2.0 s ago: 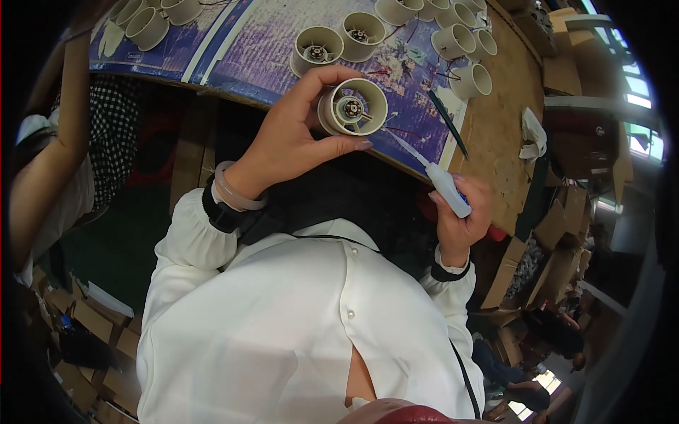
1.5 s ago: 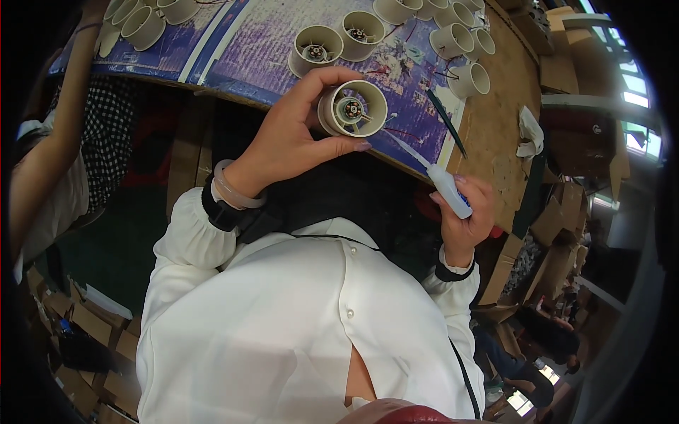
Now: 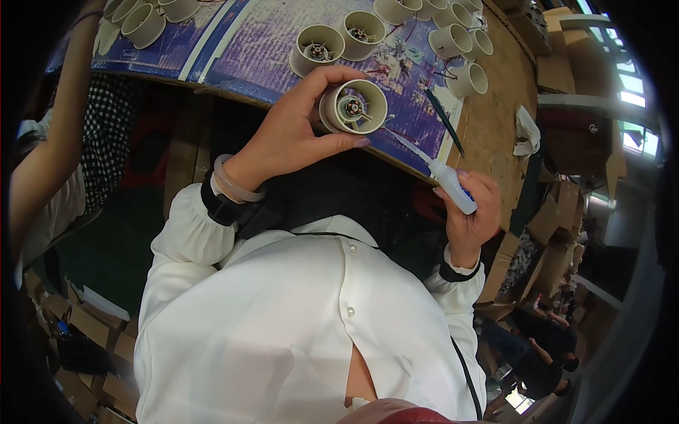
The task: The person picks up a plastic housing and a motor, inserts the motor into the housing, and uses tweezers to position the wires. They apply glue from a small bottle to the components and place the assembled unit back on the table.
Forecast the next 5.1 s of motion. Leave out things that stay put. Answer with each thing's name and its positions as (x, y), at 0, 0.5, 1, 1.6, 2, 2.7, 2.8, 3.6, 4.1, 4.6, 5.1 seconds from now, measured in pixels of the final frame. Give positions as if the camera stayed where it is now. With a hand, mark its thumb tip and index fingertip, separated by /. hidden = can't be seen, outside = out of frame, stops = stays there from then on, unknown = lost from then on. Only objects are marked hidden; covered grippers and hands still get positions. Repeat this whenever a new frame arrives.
small white glue bottle: (452, 185) (453, 187) (451, 187) (449, 187) (448, 188) (476, 172) (472, 166) (457, 157) (451, 152) (448, 155) (446, 157)
cream plastic housing with motor: (355, 107) (355, 107) (353, 109) (351, 110) (349, 109) (314, 97) (275, 75) (233, 33) stops
cream plastic housing with motor: (317, 50) (317, 50) (317, 50) (317, 50) (317, 50) (317, 50) (317, 50) (324, 54) (330, 62) (334, 68) (338, 76)

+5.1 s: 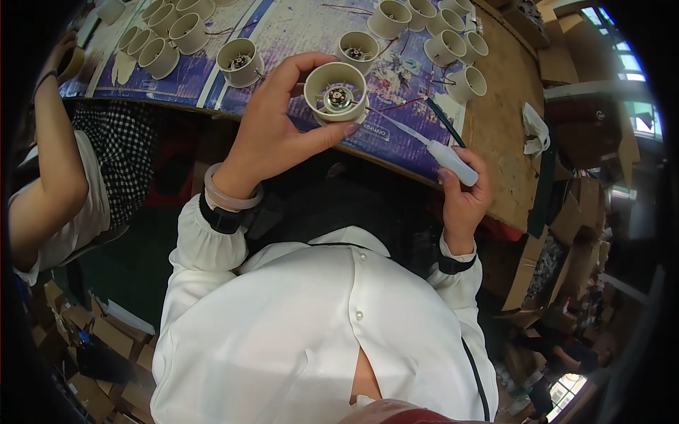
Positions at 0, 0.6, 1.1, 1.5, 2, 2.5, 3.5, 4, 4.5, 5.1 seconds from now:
small white glue bottle: (451, 162) (456, 171) (456, 176) (457, 180) (458, 183) (456, 186) (454, 188) (455, 187) (476, 170) (473, 167)
cream plastic housing with motor: (336, 94) (348, 108) (350, 114) (350, 114) (351, 115) (350, 116) (352, 118) (326, 100) (301, 83) (265, 52)
left hand: (349, 127)/(334, 62) (354, 136)/(349, 77) (353, 139)/(351, 84) (351, 139)/(352, 84) (353, 142)/(352, 86) (349, 142)/(353, 88) (354, 145)/(355, 92) unknown
right hand: (438, 168)/(456, 150) (441, 175)/(459, 160) (439, 179)/(459, 165) (440, 183)/(462, 169) (441, 185)/(465, 171) (442, 188)/(464, 175) (442, 189)/(459, 177) (443, 190)/(461, 177) (468, 175)/(477, 160) (466, 169)/(476, 154)

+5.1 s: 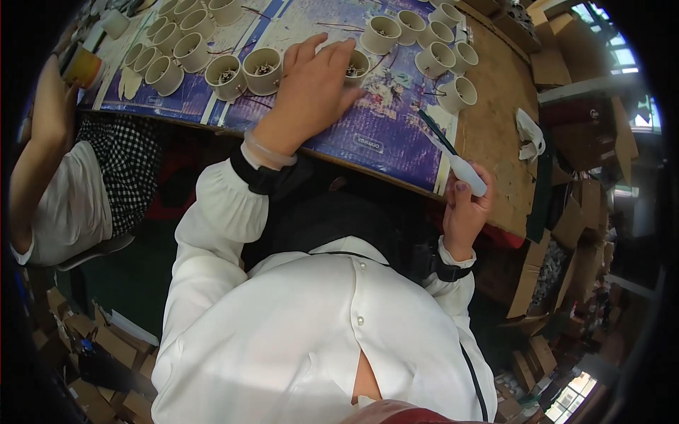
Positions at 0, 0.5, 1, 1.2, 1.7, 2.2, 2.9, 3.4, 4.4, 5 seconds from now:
small white glue bottle: (467, 175) (457, 168) (449, 169) (450, 170) (457, 180) (462, 185) (464, 191) (461, 193) hidden (477, 186)
cream plastic housing with motor: (352, 68) (352, 101) (350, 106) (351, 107) (361, 119) (359, 123) (358, 129) (355, 132) (355, 135) (346, 133)
left hand: (355, 86)/(355, 41) (354, 125)/(346, 60) (348, 134)/(344, 65) (349, 135)/(348, 65) (358, 151)/(368, 83) unknown
right hand: (459, 178)/(469, 163) (451, 173)/(460, 156) (439, 174)/(451, 157) (439, 176)/(453, 158) (444, 185)/(460, 168) (448, 189)/(466, 173) (446, 193)/(468, 176) (447, 195)/(466, 179) unknown

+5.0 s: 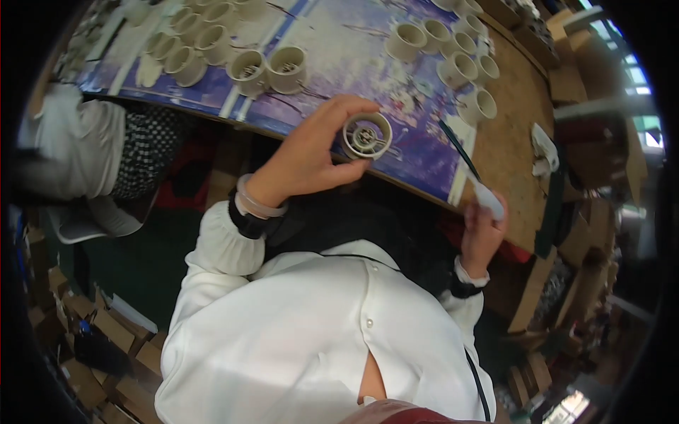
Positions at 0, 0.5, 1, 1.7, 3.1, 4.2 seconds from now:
small white glue bottle: (487, 198) (494, 181) (500, 178) (519, 171) (506, 174) (511, 195)
cream plastic housing with motor: (248, 72) (248, 72) (209, 38) (231, 32) stops
cream plastic housing with motor: (286, 69) (286, 69) (253, 9) stops
cream plastic housing with motor: (365, 137) (309, 85) (279, 17) (279, 17) hidden (280, 17)
left hand: (361, 161)/(376, 108) (315, 109)/(320, 70) (288, 37)/(285, 6) (292, 52)/(297, 18) (421, 11)/outside outside
right hand: (475, 205)/(483, 192) (505, 185)/(491, 176) (500, 186)/(494, 167) (511, 180)/(514, 168) (493, 171)/(510, 169) (503, 213)/(523, 208)

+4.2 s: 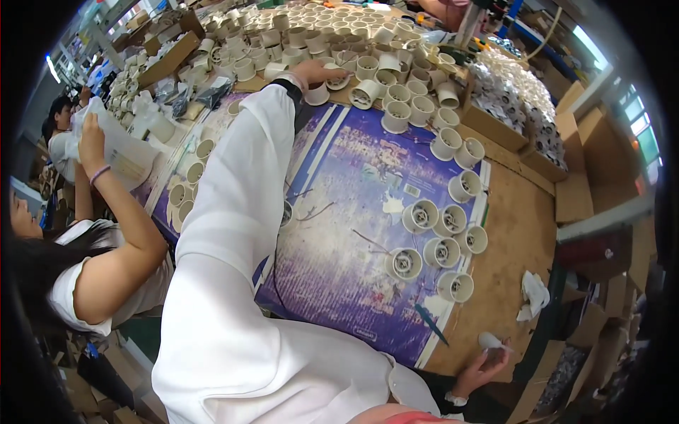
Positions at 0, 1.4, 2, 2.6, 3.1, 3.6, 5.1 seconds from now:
cream plastic housing with motor: hidden hidden hidden (358, 163) (356, 170) (361, 284) (366, 304)
left hand: (342, 73)/(325, 71) (356, 80)/(357, 74) (397, 127)/(385, 121) (371, 173)/(365, 149) (358, 176)/(353, 147) (343, 272)/(366, 259) (370, 325)/(381, 284)
right hand: (486, 353)/(506, 345) (486, 348)/(502, 342) (487, 342)/(503, 336) (487, 352)/(499, 351) (457, 353)/(468, 346) (389, 308)/(397, 286) (397, 315)/(395, 316)

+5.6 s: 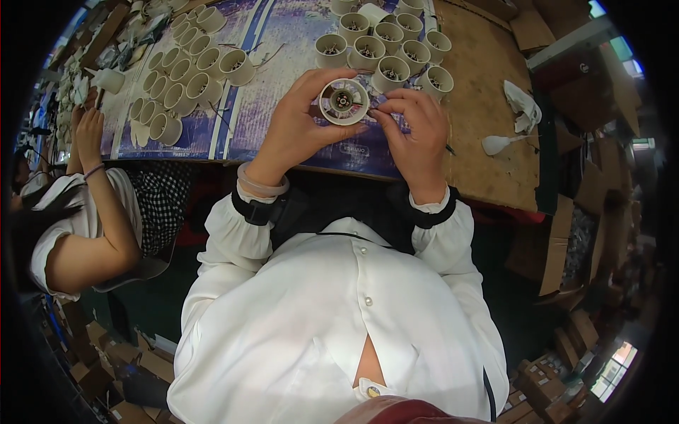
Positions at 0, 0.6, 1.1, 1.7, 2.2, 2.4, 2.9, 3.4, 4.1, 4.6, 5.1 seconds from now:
cream plastic housing with motor: (344, 102) (332, 99) (345, 93) (344, 91) (338, 89) (339, 91) (349, 100) (350, 109) (341, 100) (339, 92) (332, 92)
left hand: (359, 129)/(353, 75) (352, 120)/(344, 76) (322, 71)/(356, 82) (319, 74)/(346, 76) (320, 82)/(346, 74) (336, 98)/(351, 73) (358, 134)/(351, 69) (358, 143)/(353, 78) (354, 127)/(340, 78) (356, 99)/(346, 74) (345, 90)/(348, 73)
right hand: (379, 114)/(386, 108) (374, 115)/(382, 111) (377, 98)/(386, 96) (371, 93)/(381, 89) (368, 124)/(374, 113) (370, 111)/(374, 102) (372, 115)/(378, 106) (372, 122)/(377, 114) (371, 118)/(370, 113) (368, 119)/(373, 114) (364, 122)/(368, 123)

